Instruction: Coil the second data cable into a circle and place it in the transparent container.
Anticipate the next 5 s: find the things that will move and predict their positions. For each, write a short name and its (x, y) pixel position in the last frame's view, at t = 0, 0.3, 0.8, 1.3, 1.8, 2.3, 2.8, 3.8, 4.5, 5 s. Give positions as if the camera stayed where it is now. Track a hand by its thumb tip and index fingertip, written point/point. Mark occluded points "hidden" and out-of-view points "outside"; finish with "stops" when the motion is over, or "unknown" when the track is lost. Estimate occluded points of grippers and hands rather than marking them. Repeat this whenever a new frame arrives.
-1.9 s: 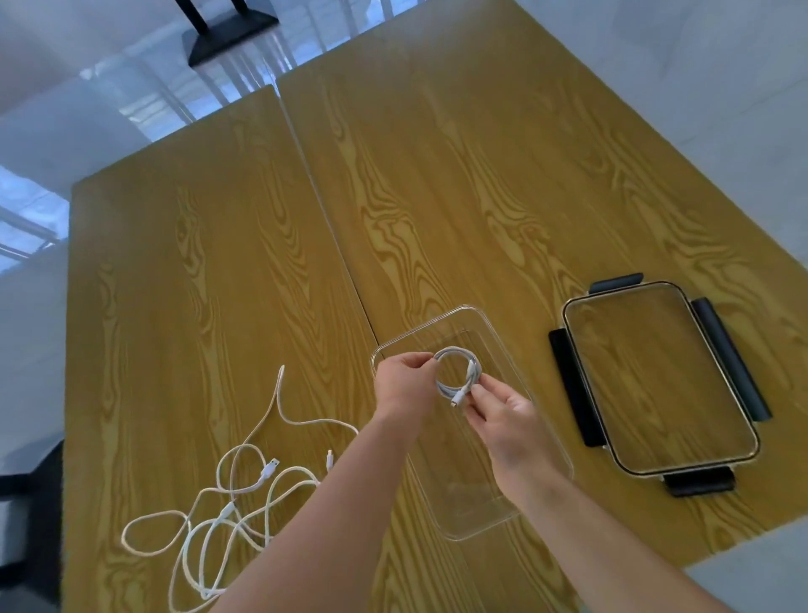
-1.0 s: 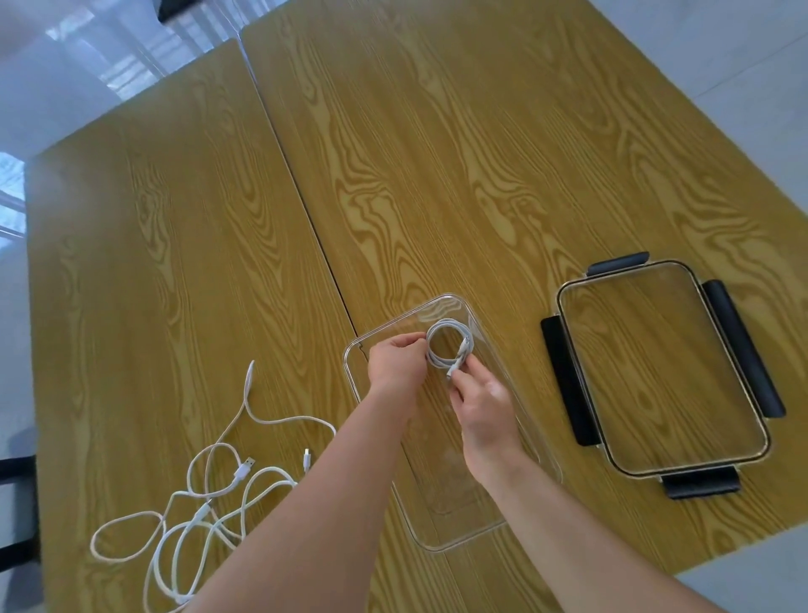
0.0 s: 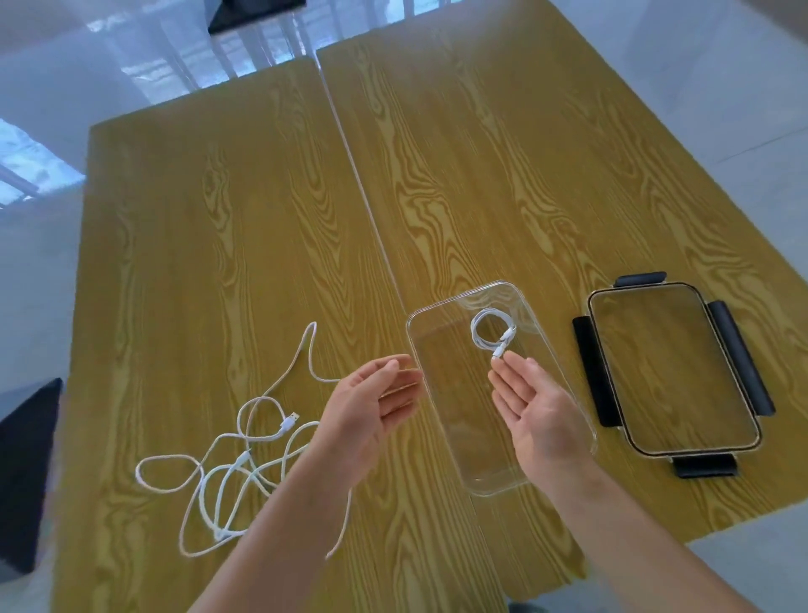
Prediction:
long white data cable: (250, 436) (250, 436) (250, 436) (250, 436) (262, 447) (258, 446) (190, 452) (52, 549) (15, 550) (17, 582)
left hand: (394, 366)/(412, 363) (271, 432)/(287, 428) (171, 504)/(188, 496) (205, 451)/(216, 441) (232, 428)/(250, 428) (236, 433)/(247, 436) (162, 449)/(169, 450) outside/(21, 494) outside/(23, 462) outside/(36, 487)
right hand: (519, 362)/(498, 355) (479, 382)/(445, 381) (365, 418)/(336, 432) (287, 433)/(277, 448) (266, 440)/(269, 454) (263, 444)/(264, 457) (188, 422)/(177, 439) (27, 495)/outside outside (9, 609)/outside

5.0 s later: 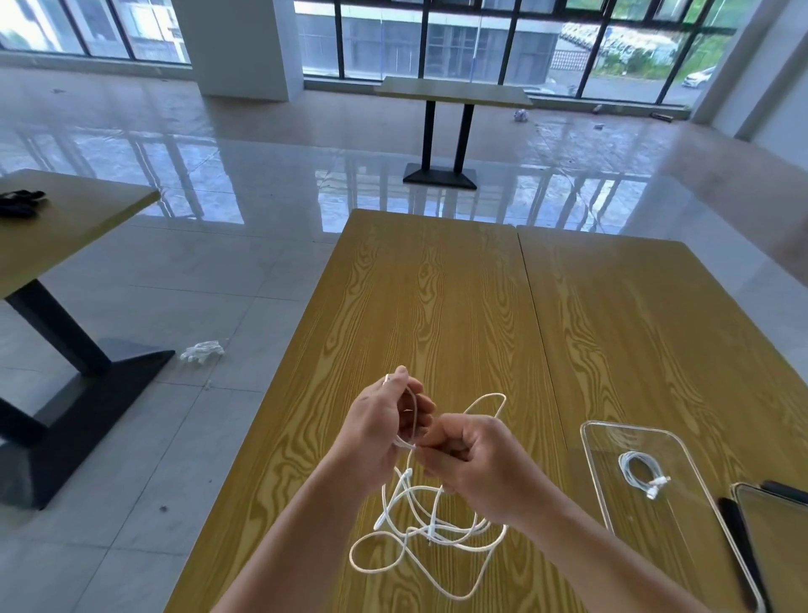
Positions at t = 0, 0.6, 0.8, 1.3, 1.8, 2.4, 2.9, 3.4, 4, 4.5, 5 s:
long white data cable: (412, 437) (400, 447) (401, 429) (401, 419) (396, 415) (378, 419) (398, 412) (408, 419) (381, 391) (385, 386) (409, 401)
left hand: (401, 369)/(422, 391) (373, 345)/(390, 372) (382, 373)/(394, 402) (385, 359)/(415, 386) (382, 351)/(403, 376) (372, 340)/(389, 364) (400, 365)/(410, 381) (412, 356)/(420, 384) (374, 335)/(383, 351) (385, 327)/(395, 346) (415, 362)/(422, 377)
right hand: (415, 449)/(411, 457) (452, 459)/(453, 480) (454, 416)/(447, 432) (422, 426)/(409, 425) (402, 435)/(392, 444) (451, 438)/(450, 461) (443, 399)/(415, 398) (414, 413)/(420, 421) (416, 463)/(407, 480) (456, 439)/(456, 454) (447, 399)/(421, 398)

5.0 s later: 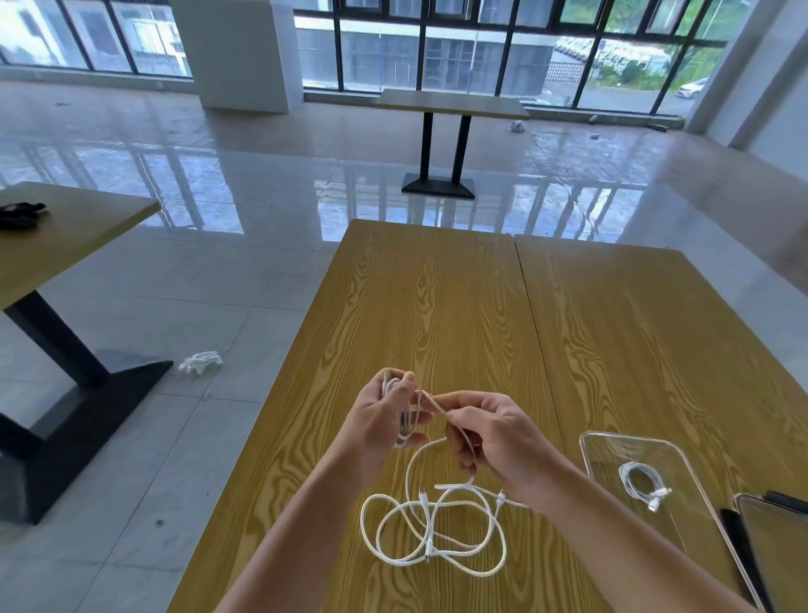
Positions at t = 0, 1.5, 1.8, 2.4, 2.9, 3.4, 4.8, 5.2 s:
long white data cable: (405, 415) (377, 401) (381, 403) (405, 419) (409, 421) (375, 395) (409, 407) (379, 393)
left hand: (412, 375)/(419, 389) (365, 345)/(384, 365) (377, 351)/(395, 371) (408, 379)/(416, 396) (421, 367)/(430, 393) (372, 347)/(379, 363) (437, 385)/(435, 402) (377, 353)/(384, 366)
right hand: (444, 412)/(418, 412) (438, 490)/(433, 505) (467, 488)/(471, 506) (444, 412)/(435, 421) (411, 425)/(415, 436) (420, 490)/(422, 508) (418, 425)/(410, 433) (422, 481)/(419, 496)

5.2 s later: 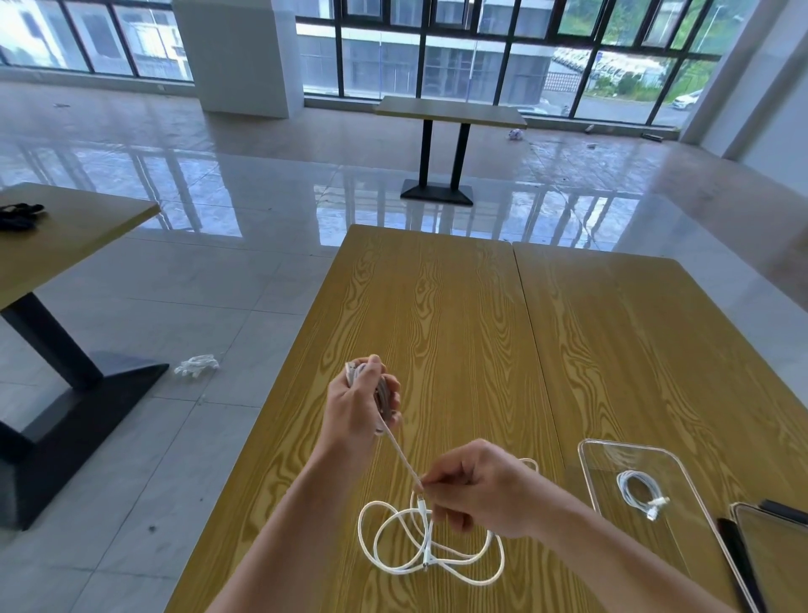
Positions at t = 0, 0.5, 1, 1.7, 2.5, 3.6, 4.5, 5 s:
long white data cable: (379, 399) (396, 404) (407, 419) (401, 406) (376, 396) (401, 393) (364, 361) (388, 400)
left hand: (377, 359)/(384, 372) (402, 368)/(407, 383) (412, 382)/(417, 396) (427, 377)/(423, 396) (384, 366)/(395, 368) (428, 378)/(424, 386) (374, 329)/(377, 337) (405, 375)/(404, 378)
right hand: (422, 488)/(418, 503) (465, 453)/(469, 472) (439, 411)/(424, 417) (408, 428)/(404, 432) (460, 443)/(458, 467) (419, 425)/(406, 430) (464, 461)/(466, 480) (464, 389)/(452, 400)

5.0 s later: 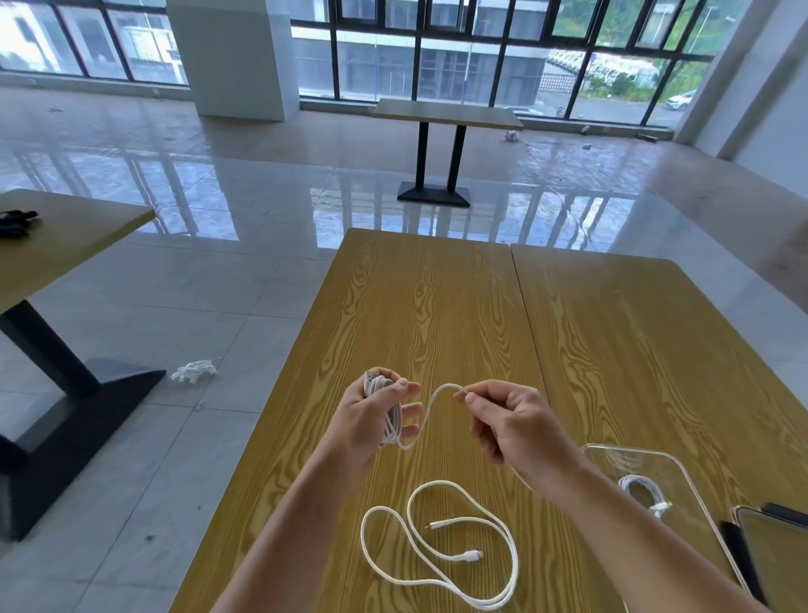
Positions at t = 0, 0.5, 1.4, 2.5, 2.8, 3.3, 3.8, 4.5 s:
long white data cable: (388, 409) (405, 421) (403, 413) (409, 421) (391, 416) (400, 420) (385, 407) (429, 420)
left hand: (405, 383)/(404, 387) (428, 397)/(421, 398) (421, 391)/(419, 394) (424, 394)/(423, 398) (406, 382)/(403, 392) (424, 387)/(421, 395) (386, 368)/(383, 375) (427, 380)/(429, 386)
right hand: (466, 397)/(453, 410) (454, 386)/(439, 387) (422, 438)/(411, 439) (453, 401)/(443, 411) (452, 410)/(434, 408) (418, 431)/(402, 431) (463, 454)/(463, 459) (458, 422)/(472, 404)

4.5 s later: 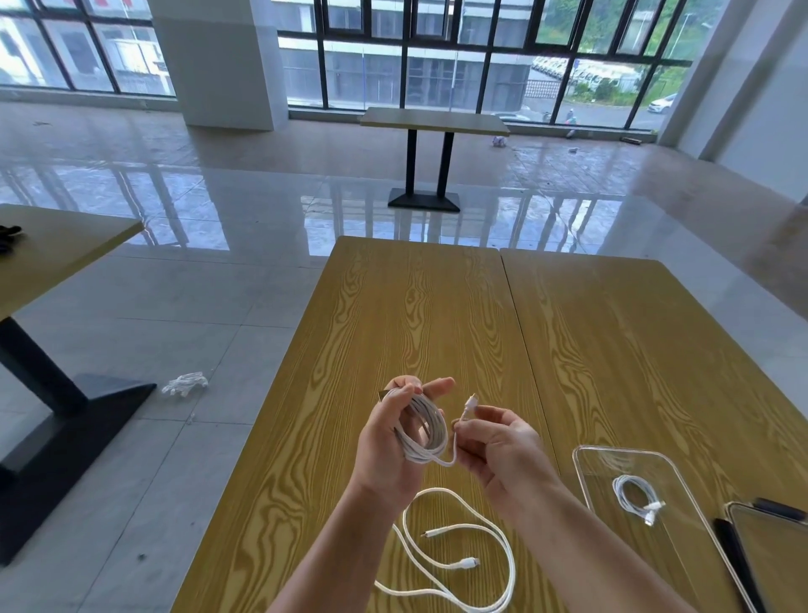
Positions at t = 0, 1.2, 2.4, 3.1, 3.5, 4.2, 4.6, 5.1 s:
long white data cable: (420, 428) (427, 437) (445, 458) (456, 453) (463, 446) (454, 462) (501, 484) (580, 514)
left hand: (417, 389)/(419, 394) (437, 397)/(450, 401) (461, 406)/(456, 368) (464, 444)/(436, 402) (465, 433)/(451, 417) (456, 440)/(451, 426) (514, 460)/(497, 448) (569, 489)/(567, 484)
right hand: (450, 429)/(463, 411) (432, 417)/(444, 420) (444, 429)/(428, 425) (452, 442)/(453, 430) (463, 432)/(453, 422) (479, 454)/(473, 435) (516, 480)/(514, 459) (605, 517)/(602, 504)

